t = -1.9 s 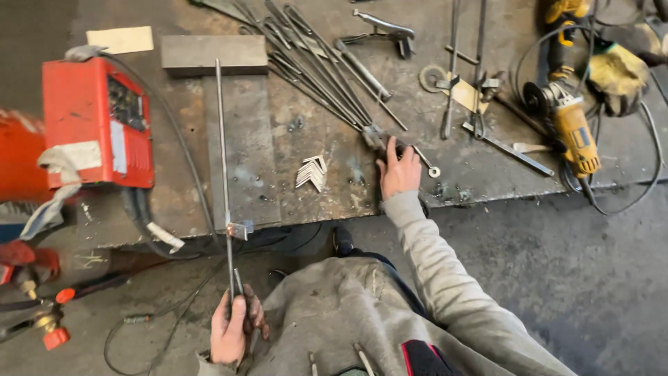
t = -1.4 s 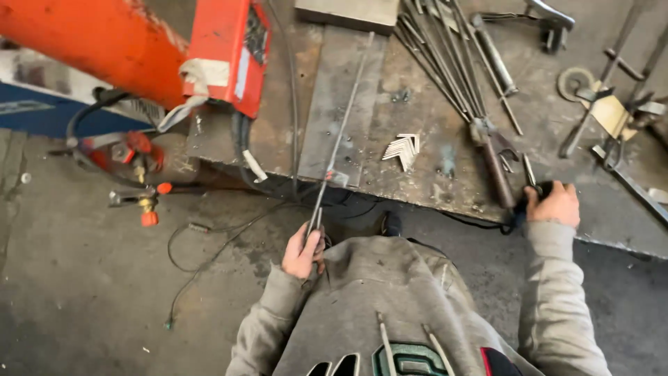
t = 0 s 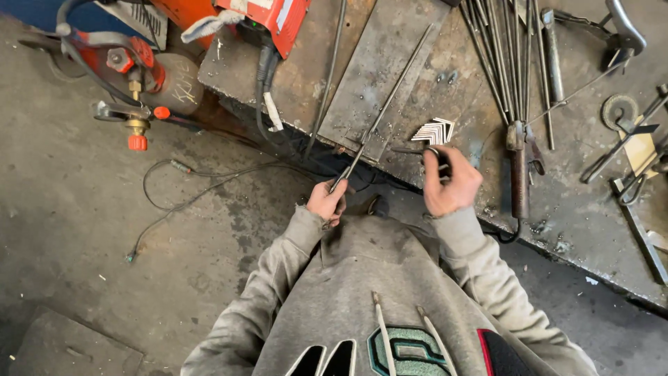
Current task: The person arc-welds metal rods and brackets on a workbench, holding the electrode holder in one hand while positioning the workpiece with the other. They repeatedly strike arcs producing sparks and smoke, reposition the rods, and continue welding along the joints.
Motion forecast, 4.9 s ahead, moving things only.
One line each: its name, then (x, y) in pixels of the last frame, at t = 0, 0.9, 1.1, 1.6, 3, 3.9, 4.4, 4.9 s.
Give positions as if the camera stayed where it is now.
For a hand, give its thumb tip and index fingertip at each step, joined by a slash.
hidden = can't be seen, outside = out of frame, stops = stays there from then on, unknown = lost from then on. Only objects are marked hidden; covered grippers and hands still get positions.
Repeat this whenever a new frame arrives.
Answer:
steel eye bolt: (415, 151) (396, 130) (394, 128) (391, 128) (398, 132) (388, 131) (385, 145) (414, 136)
left hand: (344, 181)/(351, 193) (349, 176)/(345, 192) (352, 175)/(349, 190) (341, 182)/(334, 188) stops
right hand: (429, 152)/(435, 147) (404, 131)/(406, 125) (402, 131)/(404, 125) (403, 129)/(403, 122) (404, 125)/(402, 118) (402, 131)/(399, 122) (393, 146)/(392, 135) (427, 135)/(419, 129)

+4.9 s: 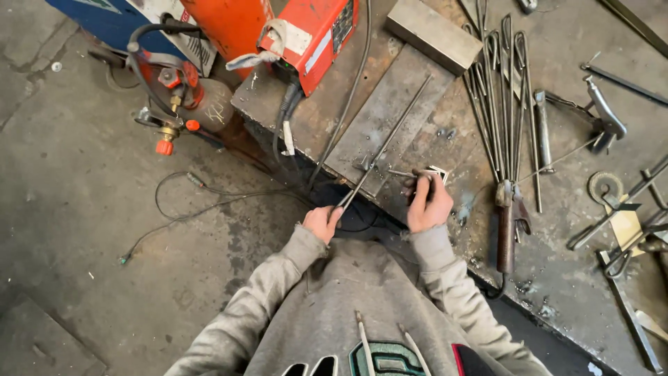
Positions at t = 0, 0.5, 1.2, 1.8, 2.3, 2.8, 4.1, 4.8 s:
looped metal rod with welded bracket: (381, 150) (381, 152) (377, 152) (377, 136) (386, 147) stops
steel eye bolt: (407, 174) (400, 152) (406, 140) (418, 160) (410, 153) (393, 151) (390, 151) (395, 143)
left hand: (341, 210)/(337, 218) (339, 208)/(335, 221) (337, 205)/(331, 221) (328, 190)/(322, 191) (341, 192)/(333, 187) (338, 191)/(335, 189) (336, 190)/(326, 186) (335, 190)/(326, 188)
right hand: (421, 178)/(414, 172) (410, 149)/(408, 147) (414, 143)/(415, 142) (438, 160)/(436, 155) (424, 154)/(424, 148) (407, 151)/(406, 146) (404, 158)/(401, 151) (409, 145)/(407, 141)

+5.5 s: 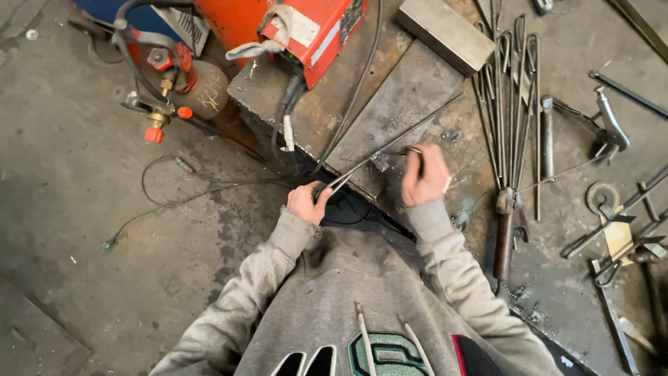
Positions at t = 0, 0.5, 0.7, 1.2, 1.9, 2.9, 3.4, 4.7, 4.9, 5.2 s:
looped metal rod with welded bracket: (383, 149) (382, 151) (383, 151) (385, 150) (381, 152) (381, 153) (383, 153) (396, 175) (385, 166) (394, 164)
steel eye bolt: (400, 153) (395, 154) (398, 153) (393, 158) (399, 161) (394, 164) (413, 163) (525, 247) (577, 250) (591, 240)
left hand: (329, 190)/(317, 183) (329, 191)/(321, 192) (328, 191)/(320, 192) (330, 190)/(320, 191) (327, 190)/(320, 188) (323, 189)/(315, 187) (320, 190)/(315, 187) (324, 218)/(329, 196) (328, 206)/(320, 197) (335, 198)/(328, 200)
right hand: (413, 153)/(410, 149) (415, 153)/(414, 152) (417, 148)/(416, 148) (409, 154)/(409, 152) (407, 159)/(408, 157) (406, 157)/(407, 153) (418, 161)/(418, 155) (503, 248)/(509, 234) (554, 250)/(564, 241) (483, 244)/(512, 252)

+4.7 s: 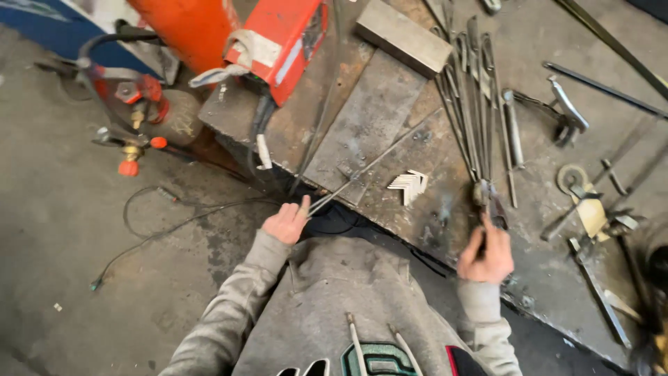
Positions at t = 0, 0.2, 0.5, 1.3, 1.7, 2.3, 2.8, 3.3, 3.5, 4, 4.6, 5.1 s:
looped metal rod with welded bracket: (369, 167) (358, 160) (368, 156) (361, 130) (357, 127) (357, 124) (358, 121) (357, 124) (358, 125) (360, 123) stops
steel eye bolt: (483, 219) (533, 214) (545, 198) stops
welding electrode holder with electrode: (486, 209) (486, 209) (488, 209) (413, 251) (396, 244) (384, 236) (381, 237) (379, 238) (378, 238) (375, 239) (381, 240) (407, 242)
left hand: (305, 219)/(306, 197) (307, 206)/(298, 199) (314, 198)/(308, 201) (322, 186)/(317, 195) (324, 182)/(318, 193) stops
right hand: (478, 224)/(481, 209) (530, 219)/(538, 208) (464, 223)/(493, 226) (408, 262)/(425, 250) (386, 248)/(394, 234) (374, 240)/(381, 241) (372, 240)/(381, 240) (371, 239)/(382, 241) (370, 239)/(382, 239) (369, 240)/(386, 233) (379, 239)/(383, 235) (396, 240)/(414, 235)

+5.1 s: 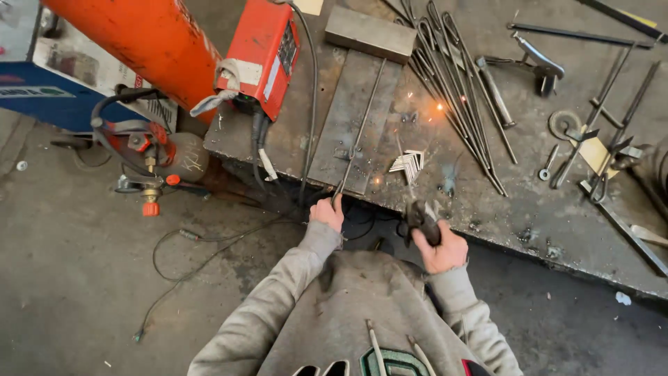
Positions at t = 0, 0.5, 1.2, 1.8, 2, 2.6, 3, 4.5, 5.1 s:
welding electrode holder with electrode: (424, 222) (415, 202) (417, 178) (408, 216) (401, 221) (395, 231) (391, 228) (408, 226) (408, 225)
right hand: (415, 229)/(431, 223) (405, 211)/(425, 215) (408, 186)/(430, 193) (400, 222)/(418, 218) (393, 227)/(410, 224) (389, 242)/(406, 232) (385, 240)/(403, 228) (401, 236)/(420, 218) (397, 232)/(402, 228)

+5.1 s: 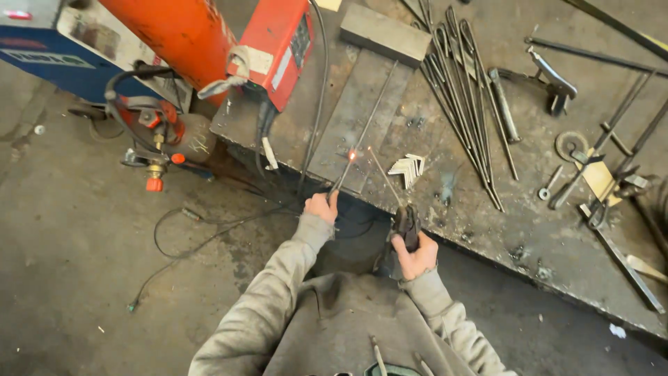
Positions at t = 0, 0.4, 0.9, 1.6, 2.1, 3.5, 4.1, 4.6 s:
welding electrode holder with electrode: (407, 229) (401, 225) (398, 222) (394, 221) (401, 215) (412, 177) (415, 177) (430, 169)
right hand: (396, 235)/(402, 231) (388, 233)/(395, 231) (386, 229)/(394, 229) (383, 226)/(395, 232) (387, 225)/(387, 231) (395, 186)/(424, 184) (400, 187)/(423, 190) (415, 175)/(430, 184)

